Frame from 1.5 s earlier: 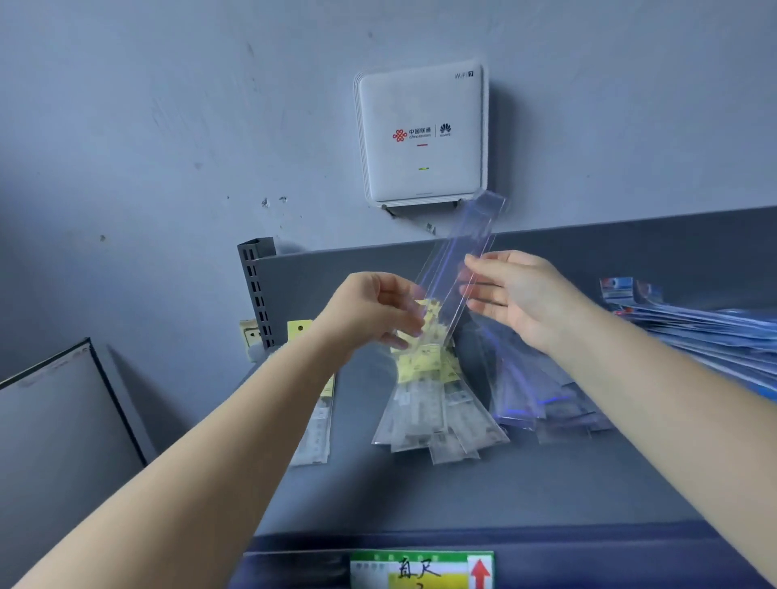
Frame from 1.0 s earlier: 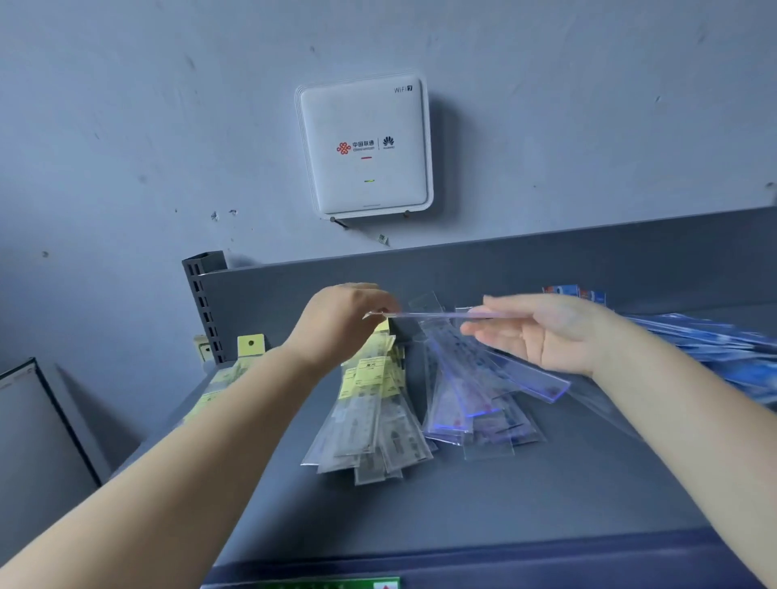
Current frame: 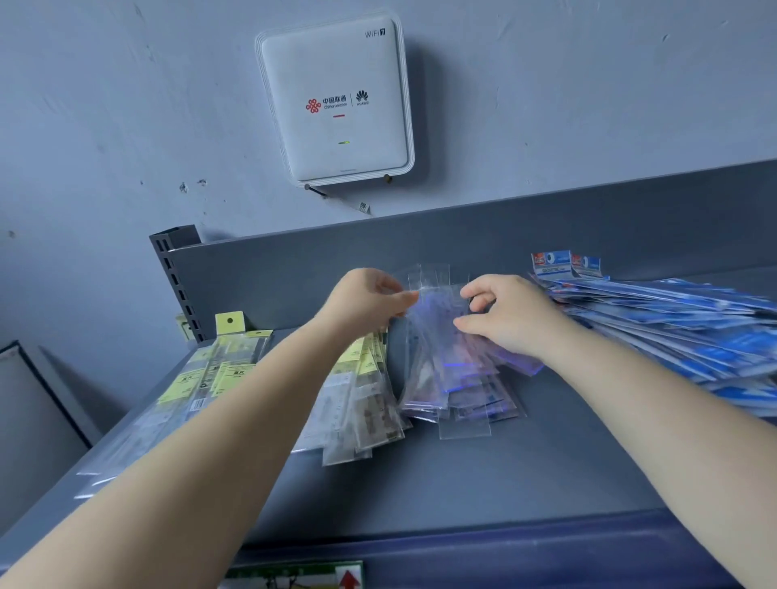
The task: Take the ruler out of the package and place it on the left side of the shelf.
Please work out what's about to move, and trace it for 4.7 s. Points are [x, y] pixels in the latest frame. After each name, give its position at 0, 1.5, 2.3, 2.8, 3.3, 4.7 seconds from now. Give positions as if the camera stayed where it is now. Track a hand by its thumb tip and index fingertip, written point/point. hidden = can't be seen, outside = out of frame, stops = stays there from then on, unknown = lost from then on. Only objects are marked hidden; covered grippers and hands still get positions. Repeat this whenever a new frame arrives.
small bunch of yellow-label rulers: hidden [219, 386] [226, 349] [336, 281] [376, 307] [379, 312]
yellow-label packaged ruler: hidden [146, 409] [145, 354] [247, 332] [323, 374] hidden
left hand: [417, 290]/[408, 298] [145, 405]/[133, 401] [155, 360]/[142, 352] [262, 337]/[237, 337] [320, 300]/[305, 328] [327, 357]/[284, 373]
right hand: [454, 317]/[456, 293] [204, 401]/[216, 382] [203, 365]/[212, 343] [318, 291]/[317, 275] [355, 315]/[356, 299] [359, 320]/[351, 307]

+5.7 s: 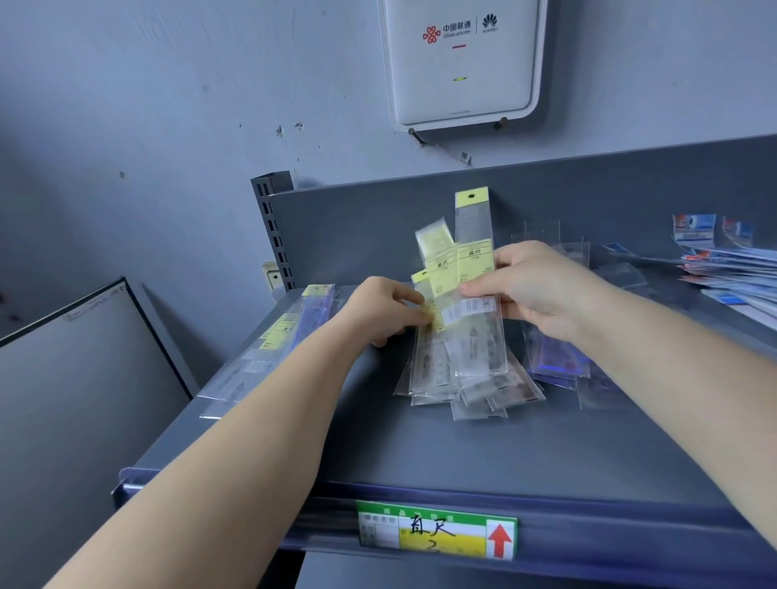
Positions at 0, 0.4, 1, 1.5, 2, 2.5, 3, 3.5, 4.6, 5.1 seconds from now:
small bunch of yellow-label rulers: [474, 289] [466, 337] hidden hidden hidden hidden hidden hidden hidden hidden
purple ruler in clear sleeve: [313, 316] [313, 316] [299, 328] [281, 321] [283, 282] [327, 235] [557, 145] [569, 295] hidden hidden
pair of yellow-label rulers: [262, 349] [262, 349] [254, 363] [243, 358] [225, 326] [245, 275] [412, 240] [483, 249] hidden hidden
clear ruler with blue print: hidden hidden hidden [265, 376] [265, 376] [265, 376] hidden hidden [269, 362] [254, 331]
clear ruler with blue print: hidden hidden hidden hidden [299, 351] [299, 351] hidden hidden [293, 350] [280, 321]
left hand: [432, 314]/[430, 303] [410, 290]/[423, 291] [289, 334]/[275, 318] [264, 342]/[250, 351] [242, 307]/[236, 314] [256, 272]/[252, 264] [406, 255]/[396, 242] [473, 261]/[461, 245] [336, 319]/[315, 299] [258, 349]/[220, 360]
right hand: [457, 294]/[454, 278] [452, 318]/[473, 274] [289, 337]/[322, 309] [281, 350]/[303, 325] [315, 312]/[304, 308] [330, 274]/[329, 252] [542, 208]/[543, 197] [617, 243]/[578, 244] [428, 288]/[440, 250] [299, 332]/[312, 317]

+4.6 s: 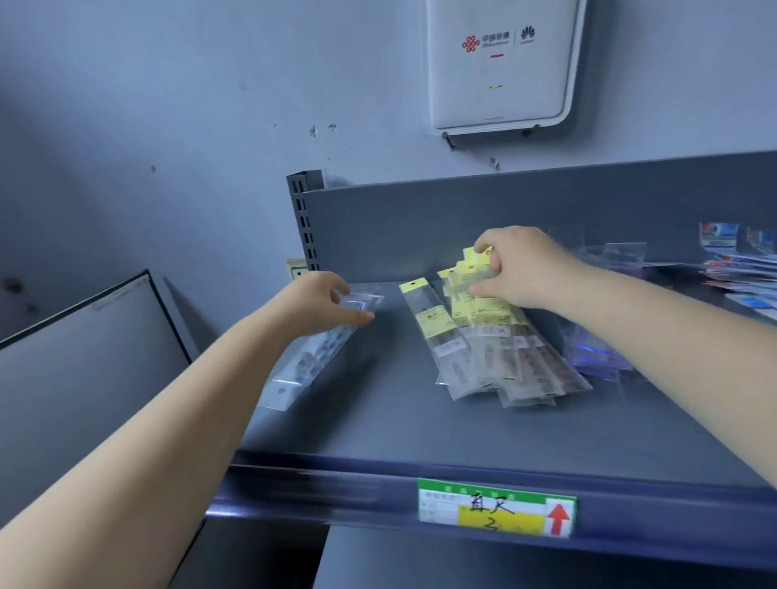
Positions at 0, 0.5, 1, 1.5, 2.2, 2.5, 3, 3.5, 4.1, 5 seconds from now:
clear ruler with blue print: [310, 352] [292, 323] [304, 262] [399, 202] [566, 224] [626, 267] [629, 296] hidden hidden hidden
clear ruler with blue print: [328, 342] [314, 314] [372, 253] [530, 202] [614, 295] [638, 319] hidden hidden hidden hidden
large stack of yellow-label rulers: [492, 334] [492, 334] [492, 334] [492, 334] [492, 334] [492, 334] [492, 334] [492, 334] [473, 340] [432, 336]
left hand: [373, 312]/[349, 293] [293, 340]/[257, 350] [336, 280]/[315, 273] [398, 237]/[401, 235] [547, 221]/[534, 241] [599, 248]/[583, 277] [585, 285]/[578, 280] [487, 263]/[488, 252] [420, 329]/[410, 323] [417, 331]/[388, 315]
right hand: [464, 285]/[474, 250] [339, 324]/[349, 310] [361, 250]/[365, 254] [537, 192]/[539, 189] [652, 279]/[624, 270] [658, 287]/[621, 276] [618, 292]/[605, 263] [534, 276]/[515, 257] [449, 325]/[448, 294] [407, 325]/[405, 293]

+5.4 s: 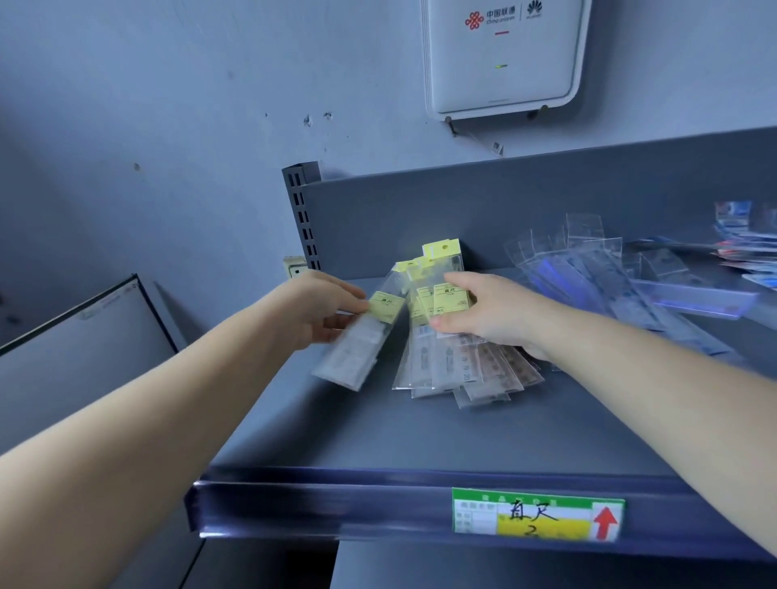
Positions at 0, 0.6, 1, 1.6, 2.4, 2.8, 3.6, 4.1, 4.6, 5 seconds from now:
large stack of yellow-label rulers: [452, 325] [452, 326] [451, 325] [472, 316] [467, 317] [436, 214] [424, 201] [377, 266] [394, 307] [398, 310]
left hand: [367, 312]/[368, 301] [410, 298]/[405, 290] [411, 315]/[422, 294] [426, 298]/[431, 299] [438, 284]/[441, 285] [433, 166]/[430, 161] [420, 160]/[438, 165] [318, 245]/[287, 161] [364, 313]/[367, 279] [378, 321]/[378, 287]
right hand: [426, 318]/[438, 266] [464, 311]/[452, 278] [460, 298]/[443, 299] [468, 303]/[463, 306] [461, 300]/[449, 292] [428, 211]/[422, 162] [398, 246]/[418, 192] [399, 292]/[389, 262] [412, 322]/[394, 275] [417, 323]/[395, 271]

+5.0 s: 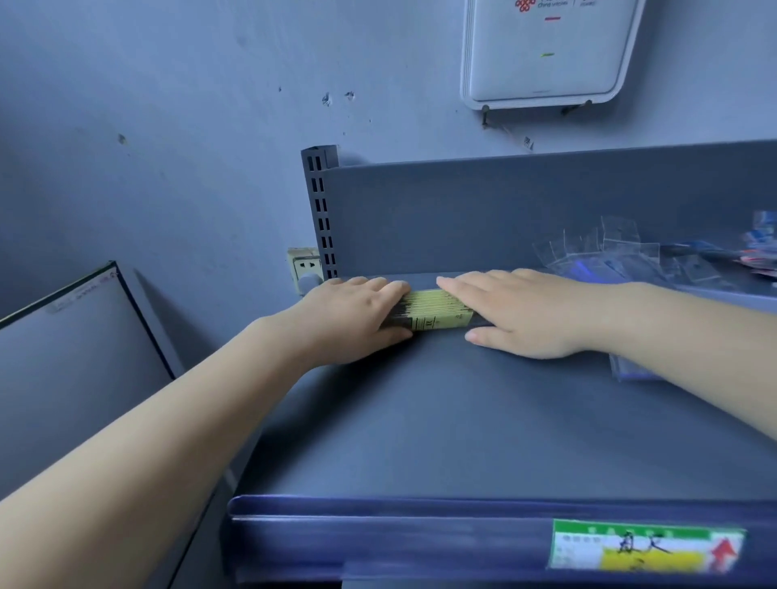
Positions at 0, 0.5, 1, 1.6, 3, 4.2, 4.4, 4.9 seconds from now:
large stack of yellow-label rulers: [435, 311] [442, 307] [442, 298] [453, 300] [505, 192] [521, 223] [508, 302] [506, 332]
left hand: [414, 323]/[408, 286] [411, 326]/[387, 308] [434, 314]/[411, 286] [443, 312]/[428, 283] [493, 209]/[506, 225] [498, 255]/[500, 221] [488, 303]/[498, 313] [495, 325]/[526, 336]
right hand: [459, 326]/[432, 269] [490, 309]/[461, 281] [495, 289]/[475, 231] [475, 320]/[470, 283] [486, 225]/[476, 200] [506, 267]/[479, 246] [499, 313]/[487, 324] [499, 334]/[473, 331]

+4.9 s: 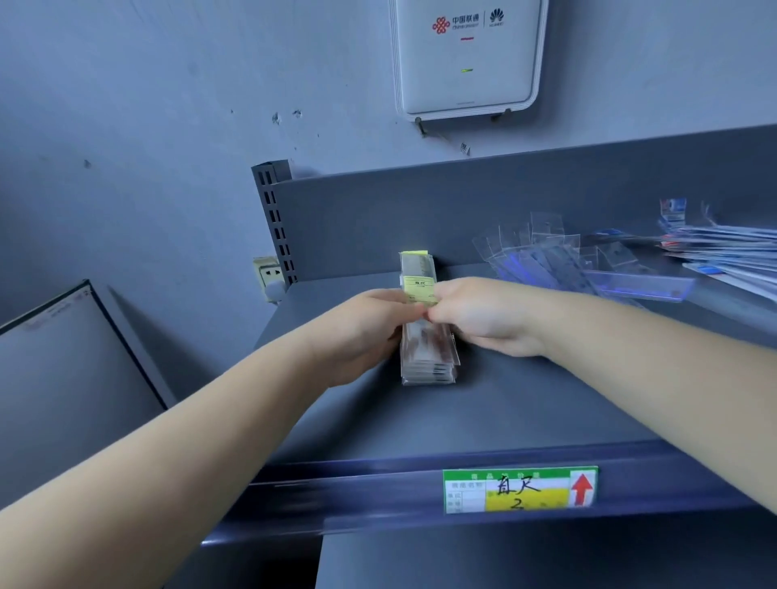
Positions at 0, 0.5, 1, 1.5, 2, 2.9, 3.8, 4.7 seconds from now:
large stack of yellow-label rulers: [424, 318] [402, 314] [433, 296] stops
pile of purple and clear rulers: [552, 267] [552, 267] [552, 267] [593, 292] [564, 299] [577, 301] [577, 301] [587, 304]
transparent ruler sleeve: hidden hidden hidden hidden [707, 297] [686, 304] [723, 245] [604, 273]
left hand: [420, 314]/[443, 321] [397, 306]/[420, 306] [479, 240]/[463, 206] [558, 300]/[559, 301] [547, 271]/[512, 274] [541, 274]/[524, 272] [534, 259]/[544, 267] [541, 285]/[557, 285]
right hand: [430, 322]/[412, 322] [402, 324]/[380, 320] [557, 223]/[538, 190] [618, 298]/[644, 309] [694, 278]/[675, 272] [667, 316]/[691, 299] [718, 258]/[742, 250] [611, 285]/[631, 277]

